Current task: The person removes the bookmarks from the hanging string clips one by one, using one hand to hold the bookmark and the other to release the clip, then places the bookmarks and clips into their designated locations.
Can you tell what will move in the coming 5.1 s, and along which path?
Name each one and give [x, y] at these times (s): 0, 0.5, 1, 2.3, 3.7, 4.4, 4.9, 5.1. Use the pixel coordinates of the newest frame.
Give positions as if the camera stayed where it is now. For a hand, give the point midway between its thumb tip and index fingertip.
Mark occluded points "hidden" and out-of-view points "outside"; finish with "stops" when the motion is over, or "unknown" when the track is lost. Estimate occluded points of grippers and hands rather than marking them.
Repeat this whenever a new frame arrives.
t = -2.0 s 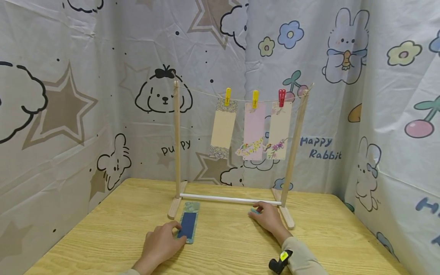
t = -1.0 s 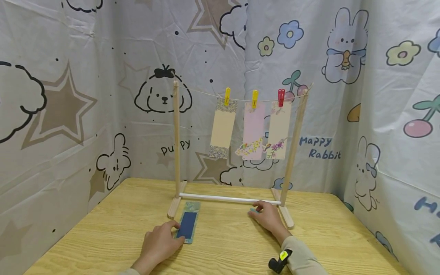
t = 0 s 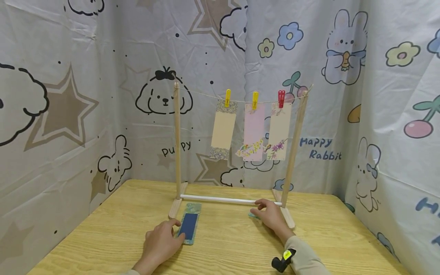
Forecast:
left hand: [185, 227] [186, 227] [186, 227] [190, 223] [197, 199] [200, 188] [198, 181] [198, 177]
right hand: [252, 204] [252, 200] [249, 194] [249, 181] [259, 157] [256, 153] [258, 149] [258, 147]

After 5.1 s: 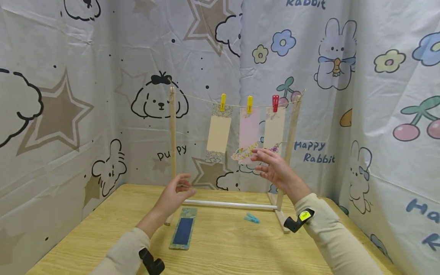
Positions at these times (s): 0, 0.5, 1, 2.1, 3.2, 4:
left hand: [194, 181] [192, 176] [194, 169] [200, 162] [205, 153] [210, 153]
right hand: [253, 151] [252, 148] [251, 143] [246, 138] [242, 130] [237, 123]

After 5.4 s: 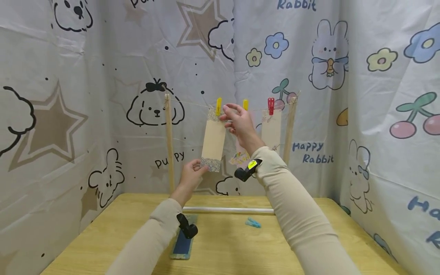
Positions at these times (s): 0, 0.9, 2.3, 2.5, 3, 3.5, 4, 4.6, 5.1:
right hand: [224, 106] [216, 102] [217, 103] [217, 103] [216, 104] [216, 103] [216, 104] [219, 104] [221, 104]

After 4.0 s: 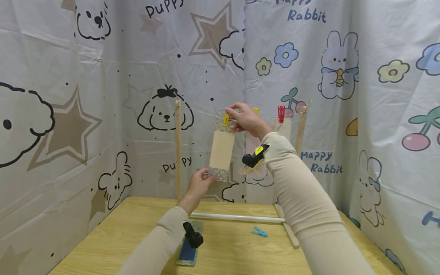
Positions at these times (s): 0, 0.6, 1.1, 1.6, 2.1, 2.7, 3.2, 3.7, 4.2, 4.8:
yellow clothespin: [226, 118] [228, 118] [229, 118] [230, 118] [229, 118] [230, 117] [231, 113] [232, 108] stops
right hand: [226, 111] [229, 111] [231, 111] [232, 111] [232, 113] [235, 112] [237, 108] [238, 105] stops

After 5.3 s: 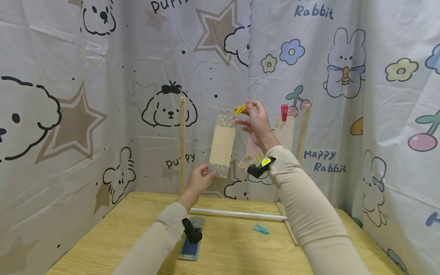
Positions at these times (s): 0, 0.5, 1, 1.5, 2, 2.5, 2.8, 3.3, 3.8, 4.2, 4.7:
beige bookmark with floral borders: [222, 146] [222, 148] [221, 149] [219, 150] [219, 152] [218, 154] [216, 155] [215, 158] [212, 162] [212, 164] [212, 166]
yellow clothespin: [241, 109] [240, 115] [239, 119] [240, 123] [241, 127] [241, 129] [240, 131] [241, 135] [242, 140] [243, 144] [245, 146]
left hand: [215, 171] [215, 173] [214, 173] [213, 175] [212, 176] [210, 176] [208, 177] [207, 180] [205, 184] [203, 185] [205, 188]
right hand: [245, 103] [245, 108] [242, 112] [243, 115] [243, 120] [244, 122] [243, 124] [243, 128] [244, 134] [245, 136] [247, 139]

